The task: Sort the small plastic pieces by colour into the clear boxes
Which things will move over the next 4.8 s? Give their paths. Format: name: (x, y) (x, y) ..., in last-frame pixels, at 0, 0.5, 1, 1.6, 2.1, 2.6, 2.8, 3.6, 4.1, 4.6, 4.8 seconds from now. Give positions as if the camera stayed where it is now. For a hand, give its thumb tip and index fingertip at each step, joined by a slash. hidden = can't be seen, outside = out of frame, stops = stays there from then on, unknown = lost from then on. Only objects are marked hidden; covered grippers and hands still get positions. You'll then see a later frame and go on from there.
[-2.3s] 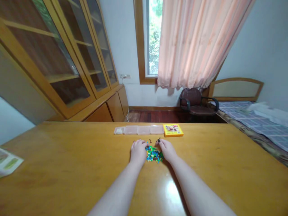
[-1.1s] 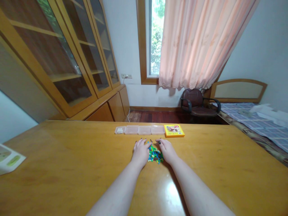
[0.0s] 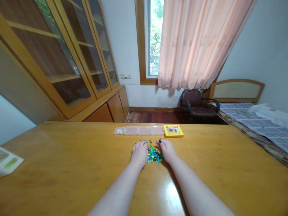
left hand: (146, 149)/(148, 144) (146, 149)/(149, 149) (146, 148)/(149, 146) (146, 150)/(149, 143) (143, 148)/(145, 148) (144, 148)/(146, 148) (146, 148)/(148, 151) (145, 149)/(148, 145) stops
right hand: (160, 141)/(157, 145) (155, 146)/(152, 147) (154, 147)/(151, 146) (160, 140)/(157, 144) (160, 140)/(157, 144) (157, 143)/(155, 148) (158, 142)/(156, 148) (158, 143)/(156, 147) (154, 148)/(151, 148) (157, 143)/(155, 147) (156, 143)/(155, 147)

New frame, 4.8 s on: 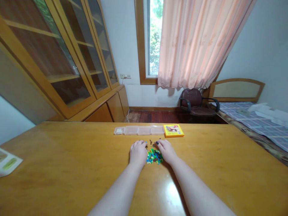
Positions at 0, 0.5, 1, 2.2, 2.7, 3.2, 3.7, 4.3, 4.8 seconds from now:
left hand: (145, 148)/(148, 146) (146, 149)/(150, 144) (145, 148)/(147, 148) (146, 149)/(149, 149) (147, 150)/(151, 148) (146, 150)/(150, 146) (150, 151)/(154, 144) (146, 148)/(146, 141) (146, 148)/(149, 144)
right hand: (157, 142)/(155, 147) (156, 144)/(153, 149) (161, 140)/(157, 144) (161, 140)/(157, 144) (161, 140)/(157, 143) (155, 146)/(153, 151) (163, 137)/(158, 137) (157, 143)/(155, 139) (161, 140)/(160, 144)

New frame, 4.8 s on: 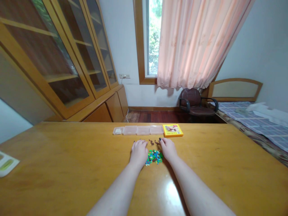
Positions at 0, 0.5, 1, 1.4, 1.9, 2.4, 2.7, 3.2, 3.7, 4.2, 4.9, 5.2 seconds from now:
left hand: (145, 148)/(148, 144) (147, 150)/(152, 150) (148, 151)/(153, 151) (148, 151)/(154, 151) (149, 151)/(154, 154) (147, 150)/(152, 152) (146, 150)/(150, 149) (146, 149)/(150, 147) (147, 150)/(152, 148) (150, 152)/(155, 151) (148, 151)/(153, 146) (150, 152)/(155, 154)
right hand: (160, 140)/(159, 144) (156, 143)/(155, 150) (157, 142)/(155, 149) (158, 142)/(156, 148) (157, 143)/(155, 151) (157, 143)/(154, 148) (158, 141)/(156, 146) (159, 140)/(157, 145) (157, 143)/(154, 148) (159, 141)/(156, 146) (158, 141)/(157, 149) (157, 142)/(156, 150)

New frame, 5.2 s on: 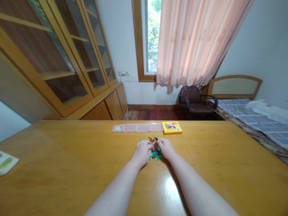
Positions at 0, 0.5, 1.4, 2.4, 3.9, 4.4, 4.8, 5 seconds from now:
left hand: (150, 149)/(154, 151) (147, 148)/(151, 146) (151, 151)/(157, 153) (145, 147)/(150, 140) (151, 148)/(150, 141) (147, 148)/(150, 150) (144, 146)/(149, 144) (146, 145)/(150, 143)
right hand: (157, 140)/(155, 147) (157, 140)/(156, 149) (157, 139)/(156, 145) (155, 141)/(153, 147) (155, 141)/(154, 144) (158, 139)/(156, 145) (151, 151)/(151, 148) (149, 163)/(149, 151)

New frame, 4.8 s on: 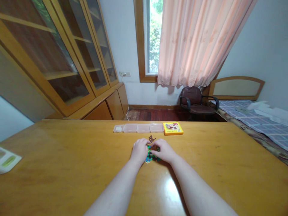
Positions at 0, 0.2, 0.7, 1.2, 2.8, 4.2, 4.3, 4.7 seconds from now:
pile of small green and blue plastic pieces: (152, 155) (152, 155) (157, 153) stops
left hand: (145, 146)/(150, 144) (147, 146)/(151, 143) (148, 147)/(151, 145) (147, 148)/(151, 147) (147, 148)/(153, 148) (147, 148)/(151, 148) (147, 148)/(151, 148) (149, 150)/(156, 146)
right hand: (151, 152)/(151, 149) (150, 163)/(149, 151) (157, 142)/(156, 143) (158, 139)/(158, 145) (161, 137)/(159, 143) unknown

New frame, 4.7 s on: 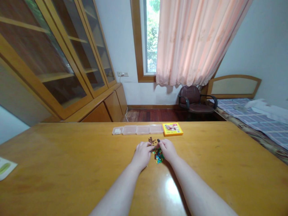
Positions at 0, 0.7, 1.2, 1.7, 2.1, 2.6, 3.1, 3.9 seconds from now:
left hand: (149, 151)/(156, 147) (148, 149)/(152, 151) (147, 149)/(152, 146) (148, 149)/(151, 150) (146, 149)/(150, 149) (147, 149)/(151, 149) (146, 149)/(149, 149) (151, 152)/(158, 148)

